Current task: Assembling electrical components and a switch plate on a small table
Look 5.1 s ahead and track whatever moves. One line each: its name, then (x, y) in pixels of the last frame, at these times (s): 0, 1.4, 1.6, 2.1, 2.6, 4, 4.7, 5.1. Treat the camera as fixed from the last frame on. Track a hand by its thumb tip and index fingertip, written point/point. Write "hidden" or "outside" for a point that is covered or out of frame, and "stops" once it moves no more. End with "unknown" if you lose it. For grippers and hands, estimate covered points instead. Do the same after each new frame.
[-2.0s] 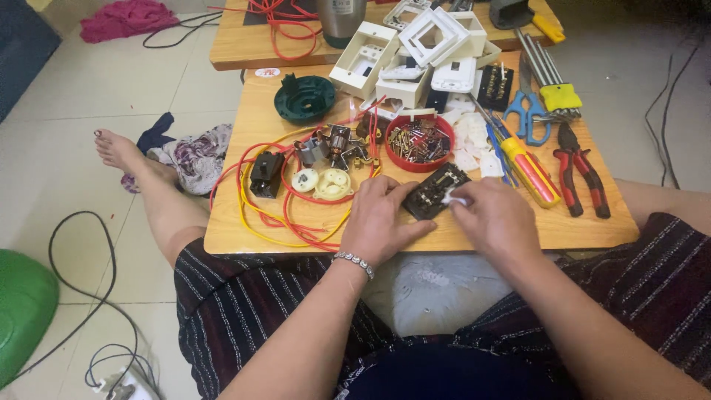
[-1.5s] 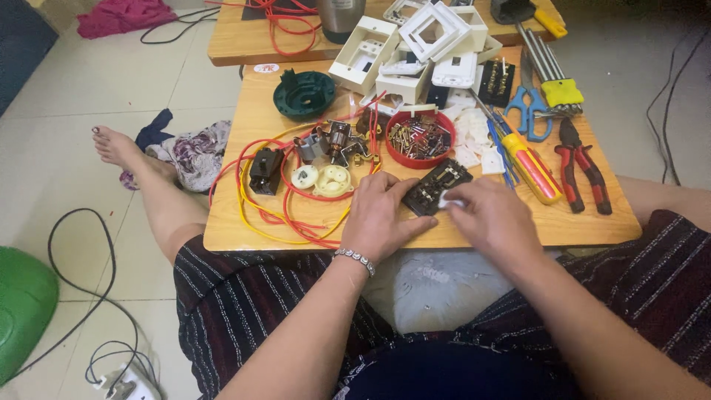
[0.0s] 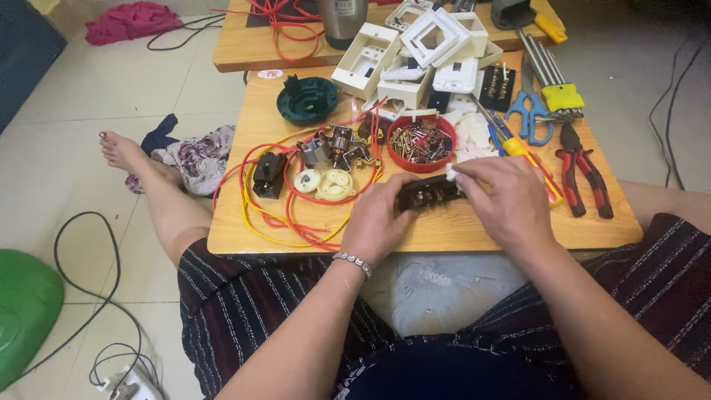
black rectangular electrical socket block: (429, 193) (431, 196) (431, 190) (452, 182) (449, 173) (406, 189) (409, 194) (413, 197)
small white cleaning wipe: (452, 172) (455, 178) (455, 179) (468, 165) (479, 154) (426, 176) (402, 197) (417, 184)
left hand: (411, 217)/(415, 181) (439, 214)/(434, 192) (434, 203)/(432, 192) (453, 196)/(455, 181) (455, 176)/(450, 160) (372, 159)/(410, 169) (381, 168)/(410, 175) (383, 162)/(412, 172)
right hand: (462, 179)/(457, 171) (461, 173)/(452, 167) (458, 192)/(449, 168) (474, 167)/(467, 159) (487, 152)/(479, 146) (426, 184)/(432, 165) (408, 203)/(408, 197) (419, 188)/(427, 187)

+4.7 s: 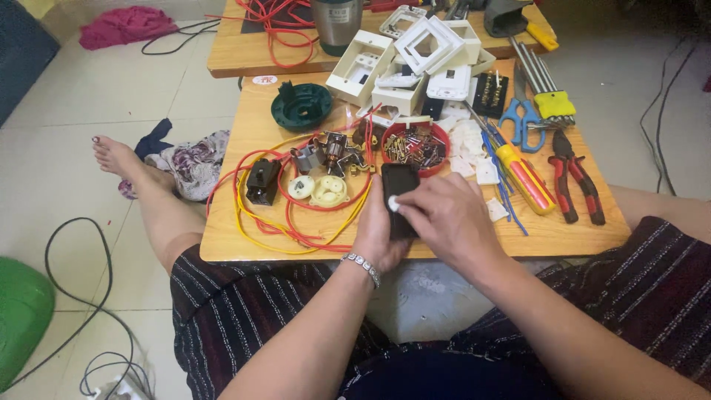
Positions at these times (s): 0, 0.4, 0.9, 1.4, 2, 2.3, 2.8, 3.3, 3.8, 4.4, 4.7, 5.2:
black rectangular electrical socket block: (402, 200) (406, 203) (419, 205) (412, 203) (414, 203) stops
small white cleaning wipe: (394, 203) (410, 191) (418, 175) (419, 191) (421, 185) (414, 181) (417, 193) (414, 195) (427, 186) (412, 202) (426, 180) (407, 199)
left hand: (375, 174)/(404, 181) (376, 169)/(405, 178) (398, 172)/(424, 176) (385, 162)/(411, 179) (390, 169)/(413, 178) (398, 172)/(420, 177) (400, 168)/(424, 173) (397, 171)/(422, 176) (401, 176)/(417, 175) stops
right hand: (401, 210)/(401, 203) (411, 194)/(419, 194) (421, 178)/(425, 174) (420, 200)/(421, 189) (430, 184)/(430, 173) (414, 187)/(413, 175) (414, 198)/(418, 188) (413, 200)/(418, 198) (425, 195)/(426, 186) (414, 210)/(413, 203) (428, 188)/(428, 179) (414, 203)/(414, 200)

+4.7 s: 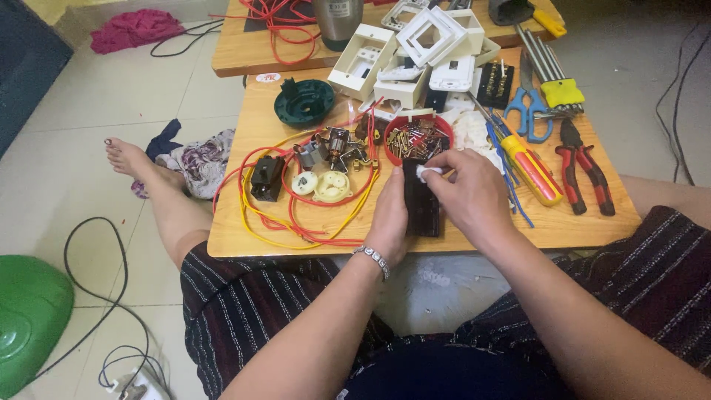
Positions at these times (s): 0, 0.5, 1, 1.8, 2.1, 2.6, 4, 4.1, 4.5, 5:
black rectangular electrical socket block: (421, 198) (419, 197) (422, 199) (413, 192) (420, 198) (395, 181) (357, 151) (365, 156) (404, 172) (410, 178)
small white cleaning wipe: (427, 172) (408, 192) (418, 175) (405, 219) (426, 199) (450, 178) (434, 194) (412, 210) (450, 178) (429, 194)
left hand: (400, 166)/(419, 167) (398, 169)/(414, 167) (405, 169)/(420, 166) (396, 165)/(417, 169) (398, 168)/(411, 168) (366, 157)/(397, 151) (317, 133)/(357, 124) (328, 131)/(365, 122) (378, 143)/(383, 148) (396, 150)/(381, 152)
right hand: (429, 180)/(429, 171) (414, 195)/(415, 192) (418, 182)/(420, 176) (415, 225)/(415, 222) (427, 201)/(430, 195) (454, 172)/(456, 171) (436, 186)/(429, 182) (412, 198)/(405, 196) (438, 182)/(442, 170) (435, 197)/(434, 186)

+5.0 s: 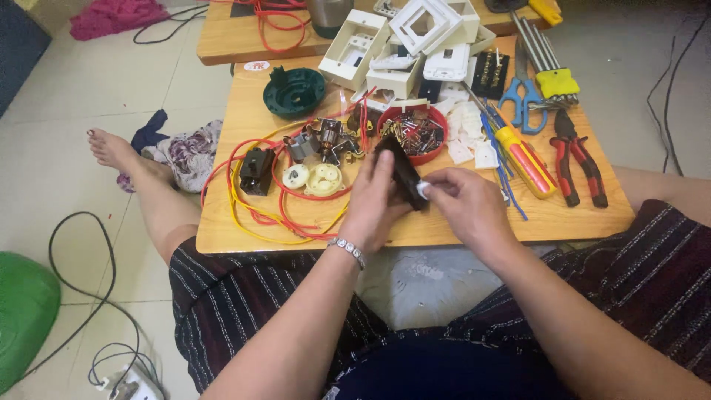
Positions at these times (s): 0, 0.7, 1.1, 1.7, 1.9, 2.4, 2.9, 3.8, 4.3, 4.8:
small white cleaning wipe: (423, 190) (431, 198) (428, 193) (445, 178) (425, 188) (413, 194) (414, 196) (390, 178) (398, 161) (390, 181)
left hand: (388, 145)/(374, 146) (429, 188)/(394, 157) (420, 185)/(396, 156) (400, 171)/(399, 158) (398, 168)/(399, 155) (399, 170)/(396, 151) (399, 171)/(397, 151) (373, 153)/(398, 172) (389, 155)/(411, 174) (376, 160)/(400, 173)
right hand: (429, 193)/(428, 181) (433, 202)/(433, 196) (434, 197)/(434, 192) (452, 174)/(454, 173) (427, 191)/(433, 184) (418, 197)/(418, 193) (419, 198)/(416, 194) (397, 181)/(393, 171) (401, 165)/(404, 156) (398, 184)/(400, 176)

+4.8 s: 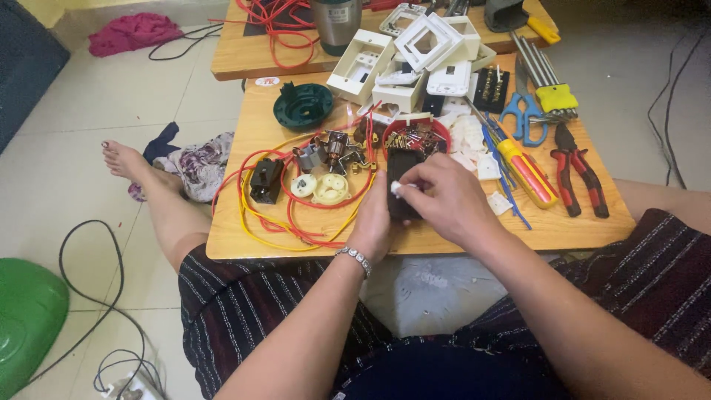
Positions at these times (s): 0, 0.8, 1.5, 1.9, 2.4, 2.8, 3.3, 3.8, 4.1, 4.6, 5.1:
black rectangular electrical socket block: (405, 184) (420, 189) (430, 193) (420, 187) (417, 187) (415, 186) (407, 184) stops
small white cleaning wipe: (397, 189) (428, 172) (439, 177) (430, 189) (427, 202) (425, 200) (425, 188) (428, 208) stops
left hand: (382, 168)/(405, 181) (409, 172)/(410, 176) (431, 188)/(429, 182) (416, 178)/(416, 176) (410, 177)/(413, 177) (407, 177)/(410, 177) (401, 172)/(402, 172) (407, 175)/(406, 175) (402, 175)/(405, 174) stops
right hand: (404, 192)/(406, 185) (425, 180)/(427, 171) (439, 183)/(441, 184) (435, 194)/(433, 195) (431, 208)/(431, 212) (429, 201)/(428, 203) (421, 196)/(424, 182) (432, 218)/(434, 211) (429, 223)/(428, 220) (428, 215)/(428, 216) (429, 215)/(426, 214)

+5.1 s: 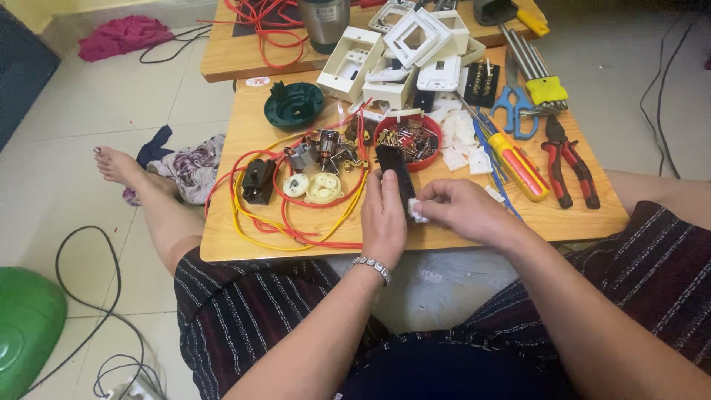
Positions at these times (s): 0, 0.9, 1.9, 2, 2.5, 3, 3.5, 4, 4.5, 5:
black rectangular electrical socket block: (397, 182) (393, 178) (408, 186) (410, 186) (413, 188) (400, 182) (416, 189) stops
small white cleaning wipe: (417, 210) (406, 201) (418, 190) (423, 187) (421, 187) (405, 208) (415, 192) (410, 191) (416, 186) (408, 199)
left hand: (388, 170)/(393, 173) (379, 169)/(389, 173) (399, 172)/(404, 180) (405, 175)/(407, 182) (403, 175)/(409, 183) (379, 167)/(385, 170) (400, 176)/(412, 194) (390, 175)/(404, 186) (399, 177)/(409, 197) (395, 176)/(405, 194)
right hand: (421, 212)/(418, 211) (405, 216)/(401, 203) (410, 199)/(409, 190) (413, 196)/(413, 187) (415, 192)/(414, 184) (404, 212)/(401, 203) (418, 193)/(418, 189) (409, 204)/(407, 188) (414, 194)/(414, 188) (406, 205)/(405, 205)

